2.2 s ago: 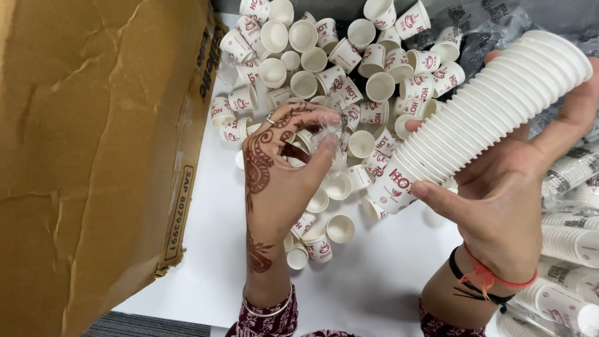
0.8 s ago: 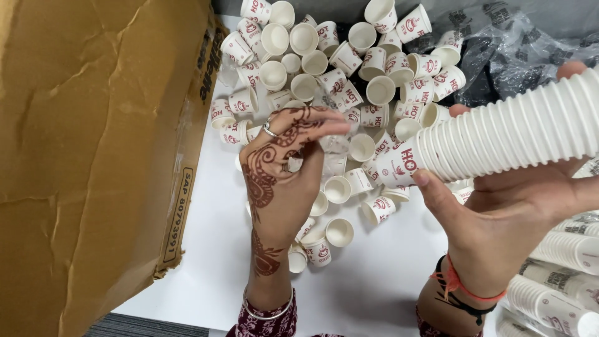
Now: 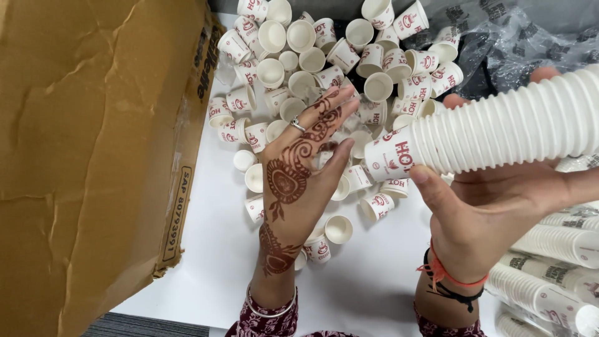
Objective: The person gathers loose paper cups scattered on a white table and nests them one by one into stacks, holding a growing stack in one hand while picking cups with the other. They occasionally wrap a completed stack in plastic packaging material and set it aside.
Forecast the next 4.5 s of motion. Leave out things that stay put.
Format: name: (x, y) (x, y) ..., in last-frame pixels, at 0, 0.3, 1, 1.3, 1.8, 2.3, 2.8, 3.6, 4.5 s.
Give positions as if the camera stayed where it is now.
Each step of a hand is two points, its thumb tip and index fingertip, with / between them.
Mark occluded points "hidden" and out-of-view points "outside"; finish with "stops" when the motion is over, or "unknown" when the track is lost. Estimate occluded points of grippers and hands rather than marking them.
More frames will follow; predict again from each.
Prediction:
tall stack of paper cups: (496, 129) (498, 132) (476, 120) (476, 123) (454, 119) (380, 114) (356, 121) (341, 94) (354, 90)
clear printed plastic sleeve: (337, 131) (345, 139) (333, 143) (336, 133) (337, 133) (287, 90) (255, 68) (311, 71) (347, 79)
left hand: (353, 142)/(351, 91) (359, 148)/(366, 95) (356, 151)/(364, 107) (359, 157)/(369, 96) (361, 156)/(367, 96) (347, 141)/(341, 73) (320, 149)/(325, 85) (355, 163)/(371, 111) (360, 200)/(385, 150)
right hand: (417, 162)/(598, 131) (432, 163)/(597, 143) (393, 152)/(569, 143) (388, 151)/(516, 112) (388, 148)/(521, 145) (408, 139)/(407, 127) (397, 169)/(393, 155) (374, 167)/(369, 157) (376, 172)/(391, 175)

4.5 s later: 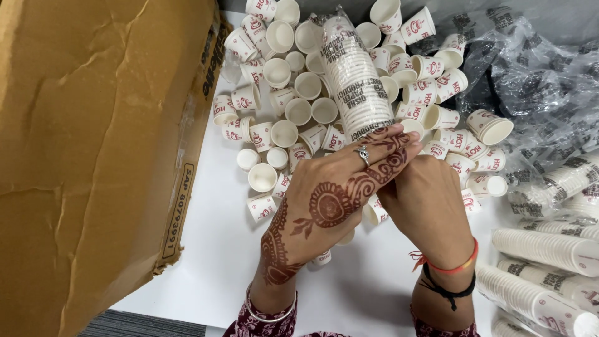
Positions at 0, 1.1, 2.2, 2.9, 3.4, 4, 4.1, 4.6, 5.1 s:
tall stack of paper cups: (360, 94) (360, 176) (374, 170) (378, 182) (369, 167) (367, 176) (366, 175) (363, 181) (378, 174)
clear printed plastic sleeve: (354, 82) (369, 177) (395, 168) (380, 180) (376, 164) (372, 174) (370, 174) (366, 181) (383, 167)
left hand: (365, 202)/(392, 153) (353, 165)/(370, 147) (408, 207)/(393, 117) (411, 207)/(398, 147) (400, 196)/(380, 131) (397, 201)/(385, 147) (399, 203)/(383, 145) (393, 211)/(387, 147) (400, 188)/(373, 129)
right hand: (379, 176)/(394, 178) (359, 190)/(401, 137) (413, 161)/(412, 146) (423, 182)/(415, 171) (394, 184)/(434, 136) (402, 195)/(392, 181) (402, 195)/(391, 176) (385, 198)/(389, 164) (448, 199)/(448, 167)

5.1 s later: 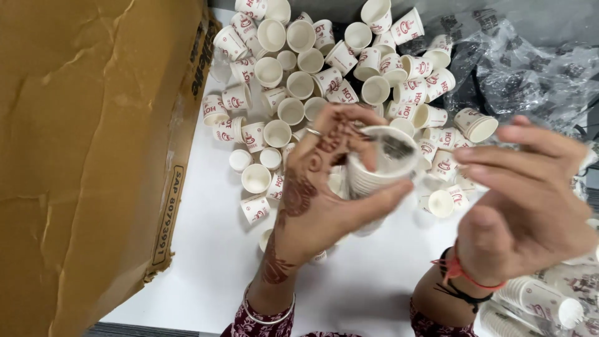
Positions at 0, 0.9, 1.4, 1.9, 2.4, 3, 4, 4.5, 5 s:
tall stack of paper cups: (376, 173) (451, 306) (484, 331) (494, 310) stops
clear printed plastic sleeve: (380, 167) (462, 314) (491, 336) (495, 311) stops
short stack of paper cups: hidden hidden hidden hidden hidden hidden hidden (287, 131) (259, 138)
left hand: (408, 185)/(382, 126) (375, 156)/(357, 131) (385, 192)/(373, 154) (388, 190)/(373, 148) (301, 154)/(275, 127) (280, 150)/(254, 117) (295, 146)/(281, 144) (316, 140)/(274, 83) (279, 135)/(247, 108)
right hand: (454, 195)/(452, 164) (446, 317)/(498, 297) (458, 322)/(491, 332) (425, 299)/(433, 307) (373, 134)/(384, 127) (323, 198)/(303, 160) (297, 120)/(303, 102) (321, 125)/(309, 122) (280, 111)/(271, 91)

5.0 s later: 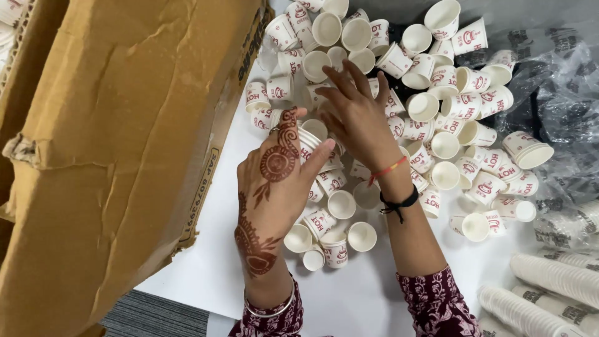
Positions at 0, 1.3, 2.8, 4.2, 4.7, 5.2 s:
short stack of paper cups: (307, 145) (358, 158) (341, 148) (338, 153) (339, 157) (351, 167)
white paper cup with red print: hidden hidden hidden hidden (379, 144) (367, 155)
left hand: (329, 145)/(299, 113) (379, 187)/(362, 131) (365, 165)/(335, 128) (362, 162)/(336, 137) (359, 169)/(340, 127) (372, 185)/(357, 129)
right hand: (324, 116)/(318, 95) (385, 167)/(388, 151) (426, 144)/(413, 135) (383, 162)/(355, 146) (404, 146)/(404, 139) (386, 166)/(385, 161)

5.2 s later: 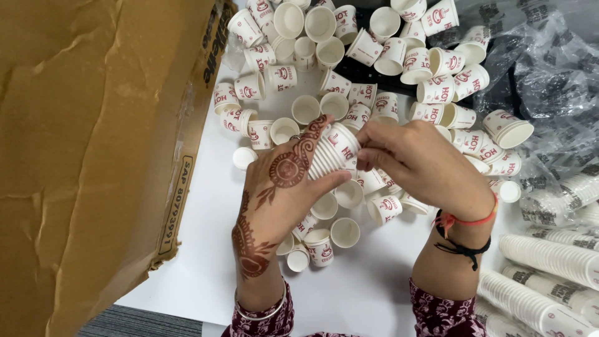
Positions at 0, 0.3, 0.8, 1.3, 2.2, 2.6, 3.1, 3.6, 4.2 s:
short stack of paper cups: (325, 159) (315, 151) (316, 153) (318, 157) (331, 160) (329, 157) (338, 164) (333, 163) (333, 154)
white paper cup with red print: (357, 117) (357, 117) (358, 110) (348, 131) hidden hidden hidden hidden hidden
few nested paper cups: (320, 24) (320, 24) (320, 24) (320, 24) (320, 24) (341, 41) (370, 64) (375, 139) hidden
left hand: (348, 176)/(328, 118) (340, 164)/(318, 122) (336, 167)/(315, 123) (344, 165)/(319, 117) (351, 169)/(325, 143) (349, 167)/(318, 159) (358, 172)/(331, 148) (353, 176)/(330, 137) (347, 169)/(327, 144)
right hand: (361, 155)/(361, 150) (388, 137)/(376, 123) (388, 139)/(365, 103) (372, 140)/(367, 149) (338, 106)/(331, 83) (295, 47)/(293, 48) (383, 90)/(389, 77) (402, 141)/(398, 155) (360, 93)/(351, 80)

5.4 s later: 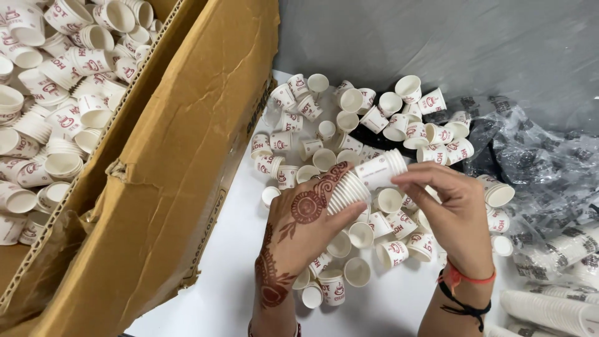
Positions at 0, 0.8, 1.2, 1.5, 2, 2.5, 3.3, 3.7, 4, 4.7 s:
short stack of paper cups: (346, 193) (333, 175) (321, 173) (322, 172) (338, 190) (350, 189) (361, 184) (344, 181) (337, 180) (336, 177)
white paper cup with red print: hidden hidden hidden hidden (379, 168) (365, 183) hidden hidden hidden hidden
left hand: (364, 206)/(350, 184) (355, 184)/(335, 177) (337, 175)/(313, 162) (338, 176)/(317, 152) (355, 205)/(338, 175) (361, 199)/(354, 164) (367, 192)/(361, 163) (355, 187)/(339, 156) (345, 187)/(331, 158) (343, 184)/(333, 154)
right hand: (406, 189)/(396, 177) (416, 190)/(418, 158) (346, 254)/(337, 215) (324, 245)/(330, 202) (393, 181)/(392, 178) (379, 194)/(367, 198) (487, 181)/(496, 165) (399, 209)/(385, 199) (365, 246)/(344, 237) (333, 261)/(320, 241)

